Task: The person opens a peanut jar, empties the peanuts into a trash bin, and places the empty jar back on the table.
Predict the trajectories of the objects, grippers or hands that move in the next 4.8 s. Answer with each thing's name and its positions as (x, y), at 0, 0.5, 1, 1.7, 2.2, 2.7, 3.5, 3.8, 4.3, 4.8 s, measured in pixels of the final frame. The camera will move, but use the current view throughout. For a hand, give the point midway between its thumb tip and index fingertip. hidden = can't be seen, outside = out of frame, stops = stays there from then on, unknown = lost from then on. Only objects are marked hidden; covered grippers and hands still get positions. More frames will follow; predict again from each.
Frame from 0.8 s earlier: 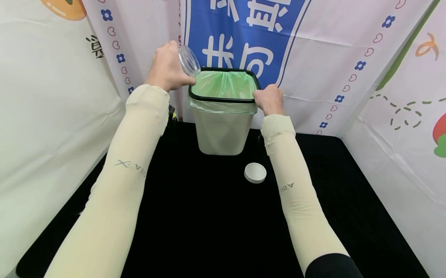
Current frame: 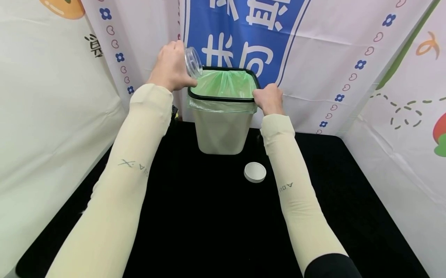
clear plastic jar: (191, 63) (193, 64) (194, 64) (196, 64) (197, 65) (199, 66) (203, 68) (203, 69) stops

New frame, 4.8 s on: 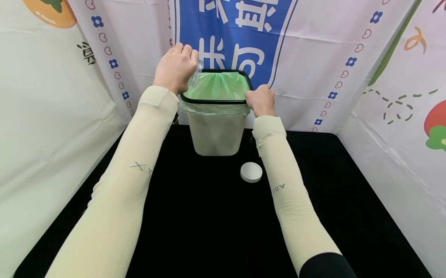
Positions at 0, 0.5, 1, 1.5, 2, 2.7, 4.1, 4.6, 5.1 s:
left hand: (179, 67) (179, 64) (180, 63) (183, 60) (184, 61) (187, 61) (196, 64) stops

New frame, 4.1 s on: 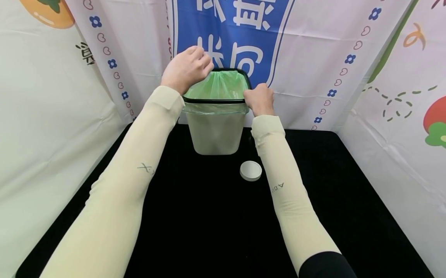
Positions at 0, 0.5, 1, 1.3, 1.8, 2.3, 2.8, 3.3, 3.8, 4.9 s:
clear plastic jar: hidden hidden hidden (205, 75) (199, 75) (196, 75) (188, 72) (184, 71) (183, 70) (179, 70)
left hand: (193, 63) (196, 65) (193, 64) (190, 62) (184, 61) (180, 64) (174, 70) (177, 73) (180, 73) (181, 72)

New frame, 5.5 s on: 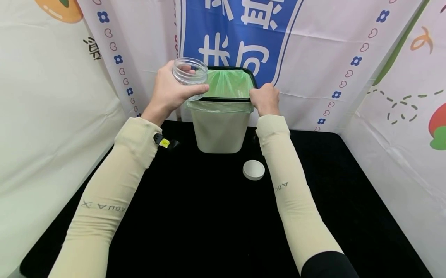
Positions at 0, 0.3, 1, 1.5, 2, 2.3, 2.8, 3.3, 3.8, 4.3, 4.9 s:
clear plastic jar: (190, 76) (191, 80) (196, 95) (199, 106) (206, 117) (210, 126) (213, 137) (216, 145) (218, 152) (219, 157) (222, 159)
left hand: (194, 79) (195, 83) (199, 96) (203, 105) (210, 116) (212, 124) (216, 136) (218, 144) (220, 151) (220, 156) (222, 157)

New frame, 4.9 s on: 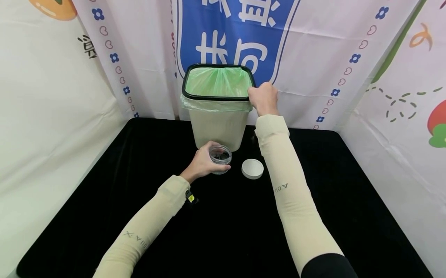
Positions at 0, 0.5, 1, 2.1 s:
left hand: (220, 157) (220, 157) (218, 156) (210, 154)

